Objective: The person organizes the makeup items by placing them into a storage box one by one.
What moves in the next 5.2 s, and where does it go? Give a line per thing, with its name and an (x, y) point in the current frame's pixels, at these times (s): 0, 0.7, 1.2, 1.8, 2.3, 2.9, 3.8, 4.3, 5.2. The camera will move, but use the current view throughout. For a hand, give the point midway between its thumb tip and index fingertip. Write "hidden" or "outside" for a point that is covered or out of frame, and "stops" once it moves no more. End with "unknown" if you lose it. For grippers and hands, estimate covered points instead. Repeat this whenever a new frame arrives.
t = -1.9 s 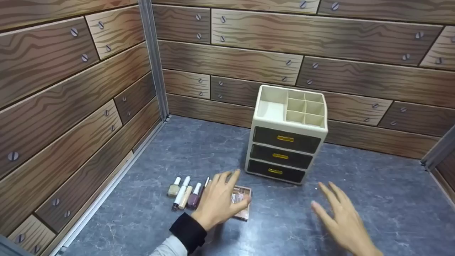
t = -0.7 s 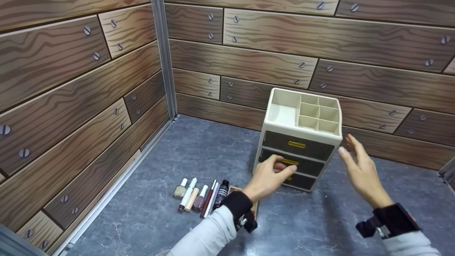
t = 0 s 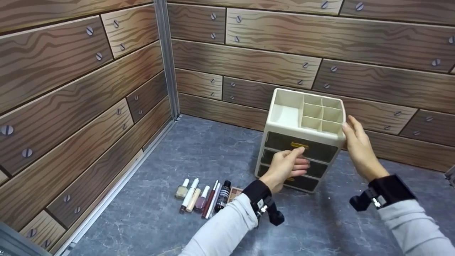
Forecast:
smoky transparent drawer with gold handle: (300, 146) (302, 147) (301, 147) (301, 149) (302, 154) (303, 161) (300, 164) stops
left hand: (308, 154) (308, 149) (308, 149) (308, 154) (309, 164) (309, 176) (307, 184) (307, 183) (292, 183)
right hand: (352, 123) (348, 118) (349, 119) (348, 119) (348, 119) (348, 119) (348, 119) (349, 121) (351, 145)

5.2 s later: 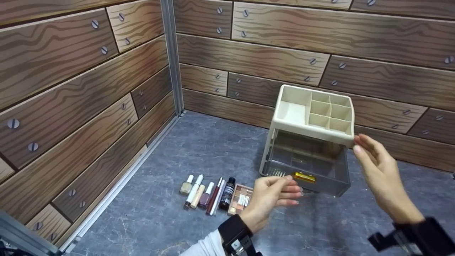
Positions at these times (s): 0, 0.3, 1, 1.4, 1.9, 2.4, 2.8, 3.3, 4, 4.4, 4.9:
beige nail polish bottle with white cap: (186, 186) (186, 186) (186, 186) (186, 186) (187, 185) (188, 184) (187, 184) (188, 184) (187, 183) (184, 181) (193, 173)
left hand: (298, 181) (287, 182) (254, 178) (236, 178) (205, 173) (192, 180) (195, 187) (194, 189) (194, 188) (193, 188) (203, 178)
right hand: (360, 144) (355, 159) (321, 188) (312, 185) (308, 179) stops

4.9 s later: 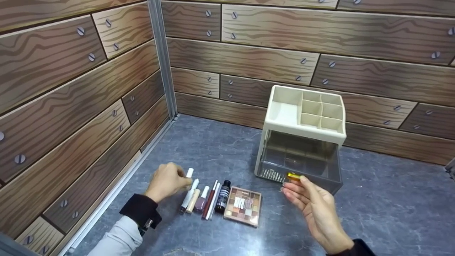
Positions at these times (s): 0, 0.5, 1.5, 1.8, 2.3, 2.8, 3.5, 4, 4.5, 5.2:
beige nail polish bottle with white cap: (187, 178) (206, 165) (266, 142) (287, 144) (307, 155) (318, 163) (320, 165) (321, 166) (317, 168) (317, 168)
left hand: (197, 182) (215, 169) (273, 148) (291, 150) (311, 156) (325, 165) (327, 169) (325, 168) (317, 156) (283, 143)

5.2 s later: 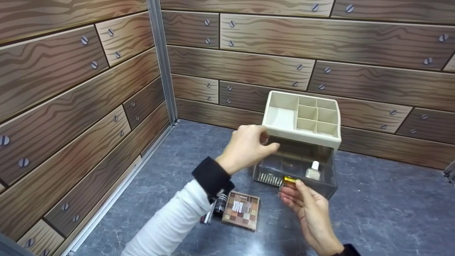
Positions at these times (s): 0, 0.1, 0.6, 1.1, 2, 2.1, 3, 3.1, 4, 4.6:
white cosmetic tube with dark end: (186, 197) (186, 197) (186, 197) (186, 197) (189, 197) (189, 196) (186, 193) (186, 191) (206, 161) (243, 149)
left hand: (279, 147) (271, 147) (236, 159) (215, 178) (196, 201) (195, 202) (192, 202) (192, 199) (213, 168) (250, 156)

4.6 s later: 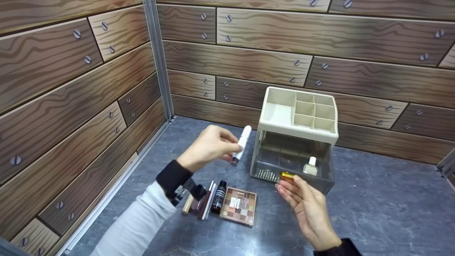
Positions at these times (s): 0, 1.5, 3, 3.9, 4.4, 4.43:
white cosmetic tube with dark end: (241, 145) (295, 153) (298, 159) stops
left hand: (248, 152) (299, 160) (299, 159) (225, 159) (204, 185) (203, 186)

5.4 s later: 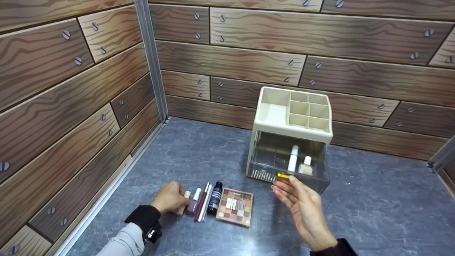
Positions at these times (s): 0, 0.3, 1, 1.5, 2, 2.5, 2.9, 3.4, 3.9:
peach cosmetic tube: (183, 203) (184, 197) (208, 159) (238, 144) (266, 143) (279, 152) (283, 157) (285, 160) (287, 163)
left hand: (192, 202) (193, 197) (218, 159) (248, 144) (274, 143) (287, 154) (286, 160) (290, 163) (290, 158)

